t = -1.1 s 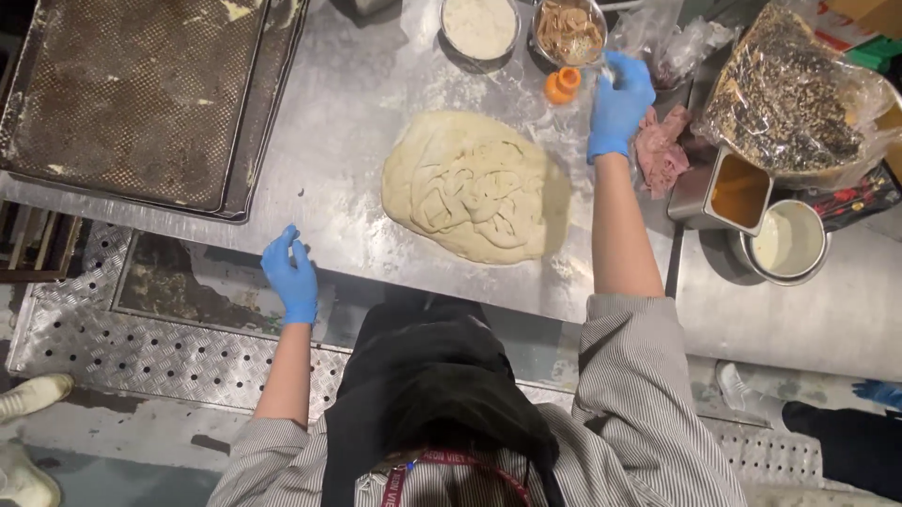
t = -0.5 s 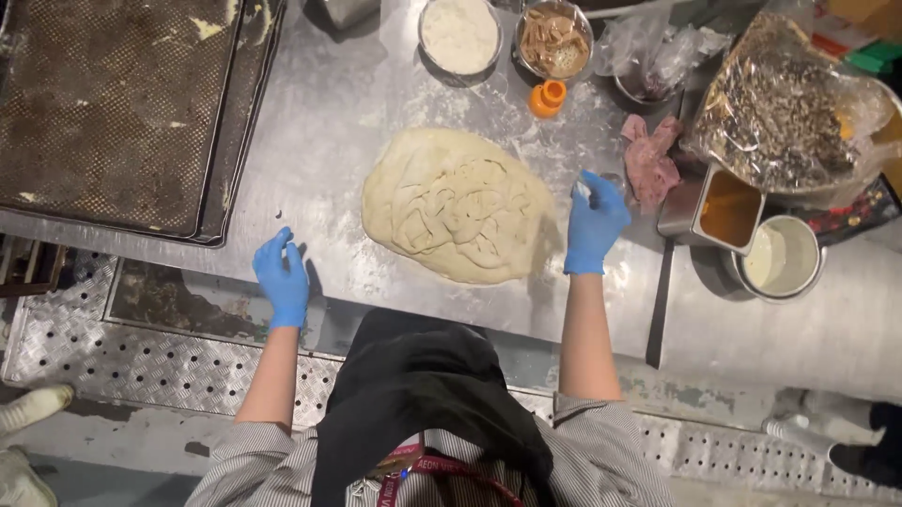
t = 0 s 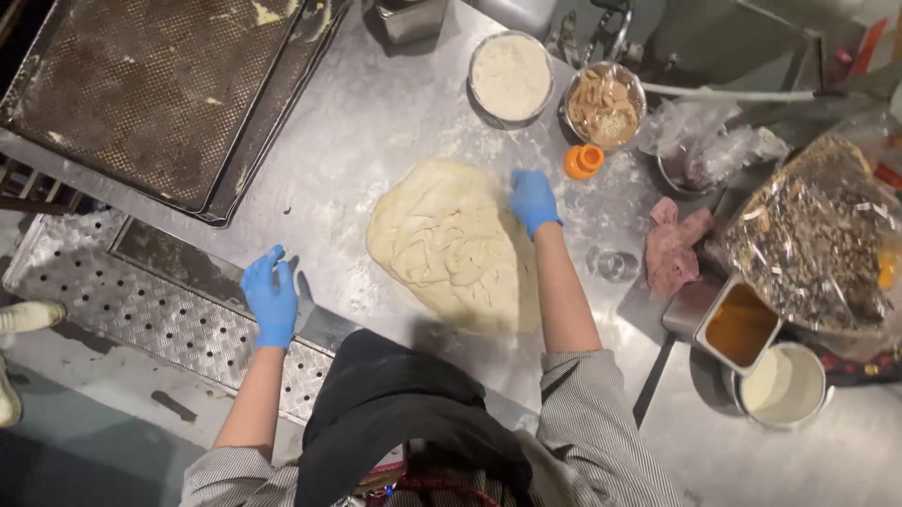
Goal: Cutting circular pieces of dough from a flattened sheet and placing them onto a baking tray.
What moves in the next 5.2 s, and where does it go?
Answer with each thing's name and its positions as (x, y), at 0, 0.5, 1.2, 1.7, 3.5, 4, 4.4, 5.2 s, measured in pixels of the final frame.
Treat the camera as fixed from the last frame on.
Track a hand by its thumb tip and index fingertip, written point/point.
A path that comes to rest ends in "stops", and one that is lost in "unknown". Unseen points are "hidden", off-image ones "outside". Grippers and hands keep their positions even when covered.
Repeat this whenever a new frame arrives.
flattened sheet of dough: (451, 246) (451, 246) (451, 246) (451, 246) (451, 246) (451, 246) (451, 246) (444, 280)
left hand: (284, 267)/(278, 250) (281, 309)/(271, 295) (277, 290)/(272, 276) (267, 313)/(262, 302) (290, 440)/(284, 447) (277, 436)/(275, 439) (227, 359)/(224, 356) (381, 228)/(369, 227)
right hand: (517, 183)/(516, 177) (507, 94)/(506, 87) (480, 237)/(480, 228) (509, 257)/(508, 240) unknown

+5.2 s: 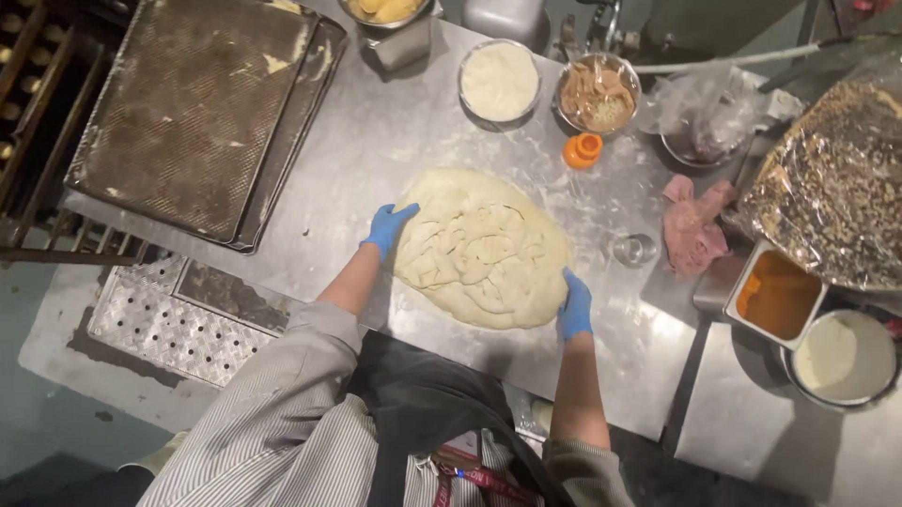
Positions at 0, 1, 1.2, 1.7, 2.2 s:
flattened sheet of dough: (481, 248) (512, 274) (537, 297) (557, 421) outside
left hand: (417, 205)/(406, 208) (513, 249)/(523, 217) (560, 276)/(578, 250) (651, 458)/(677, 451) outside
right hand: (567, 269)/(558, 268) (555, 309)/(567, 296) (583, 353)/(596, 337) outside outside

